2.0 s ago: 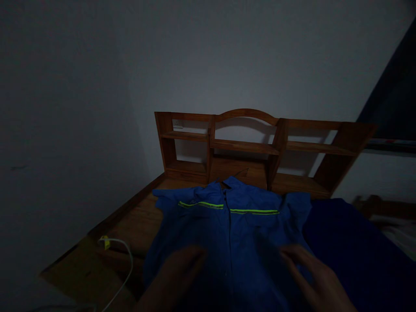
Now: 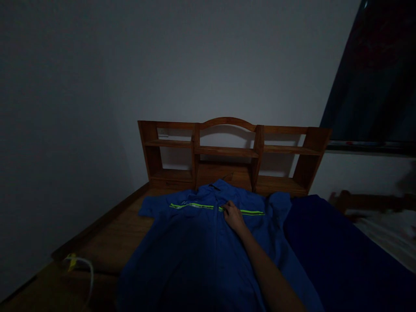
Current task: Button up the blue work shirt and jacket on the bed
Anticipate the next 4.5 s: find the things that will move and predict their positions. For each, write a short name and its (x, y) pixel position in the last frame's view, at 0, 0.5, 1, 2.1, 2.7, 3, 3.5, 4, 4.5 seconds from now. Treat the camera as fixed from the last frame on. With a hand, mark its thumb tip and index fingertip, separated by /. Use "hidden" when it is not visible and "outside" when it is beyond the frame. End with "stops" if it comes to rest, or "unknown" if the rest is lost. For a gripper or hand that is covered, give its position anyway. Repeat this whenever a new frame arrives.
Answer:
blue work shirt with neon yellow stripes: (216, 253) (214, 256) (215, 248) (211, 239) (213, 244) (212, 246) (212, 243) (213, 246) (212, 248)
right hand: (226, 211)/(220, 207) (226, 211)/(221, 208) (225, 210)/(219, 205) (220, 202)/(216, 199) (219, 203)/(215, 202) stops

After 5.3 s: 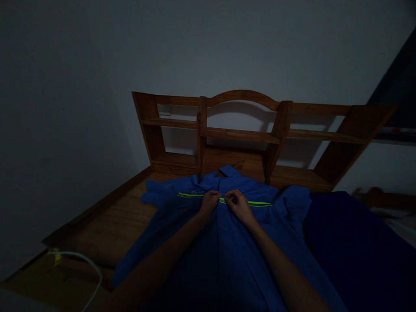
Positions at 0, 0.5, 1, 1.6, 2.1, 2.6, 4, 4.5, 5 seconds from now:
blue work shirt with neon yellow stripes: (220, 245) (221, 244) (222, 245) (222, 246) (221, 247) (219, 253) (227, 220) (226, 223) (228, 226)
left hand: (221, 194)/(221, 196) (222, 196)/(221, 193) (229, 198)/(226, 193) (227, 199)/(227, 193) (225, 196)/(227, 192) (177, 189)/(175, 183) (207, 181)/(206, 171) (229, 203)/(229, 200) (227, 203)/(226, 199)
right hand: (228, 199)/(226, 196) (228, 197)/(228, 195) (230, 195)/(229, 197) (230, 197)/(229, 198) (230, 195)/(230, 196) (274, 195)/(277, 188) (280, 175)/(280, 165) (241, 204)/(235, 202) (242, 207)/(235, 206)

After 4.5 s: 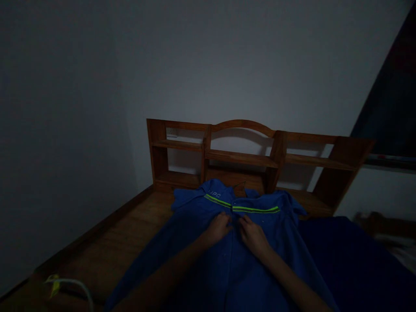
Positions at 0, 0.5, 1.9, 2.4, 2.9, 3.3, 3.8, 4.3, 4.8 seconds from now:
blue work shirt with neon yellow stripes: (229, 251) (231, 254) (228, 259) (228, 259) (231, 257) (230, 260) stops

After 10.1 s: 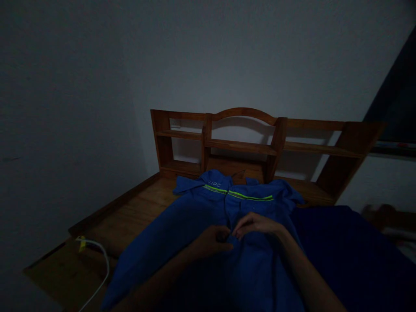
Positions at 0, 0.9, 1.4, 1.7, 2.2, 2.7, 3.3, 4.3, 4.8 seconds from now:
left hand: (234, 250)/(235, 240) (226, 235)/(229, 233) (220, 246)/(225, 243) (219, 241)/(223, 242) (225, 237)/(226, 234) (224, 235)/(225, 230) (223, 231)/(224, 230) (219, 231)/(216, 226) (219, 230)/(216, 226)
right hand: (243, 235)/(235, 235) (239, 242)/(228, 241) (239, 240)/(230, 238) (238, 239)/(232, 237) (234, 237)/(230, 232) (230, 237)/(229, 231) (227, 237)/(228, 229) (221, 232)/(220, 230) (222, 232)/(222, 229)

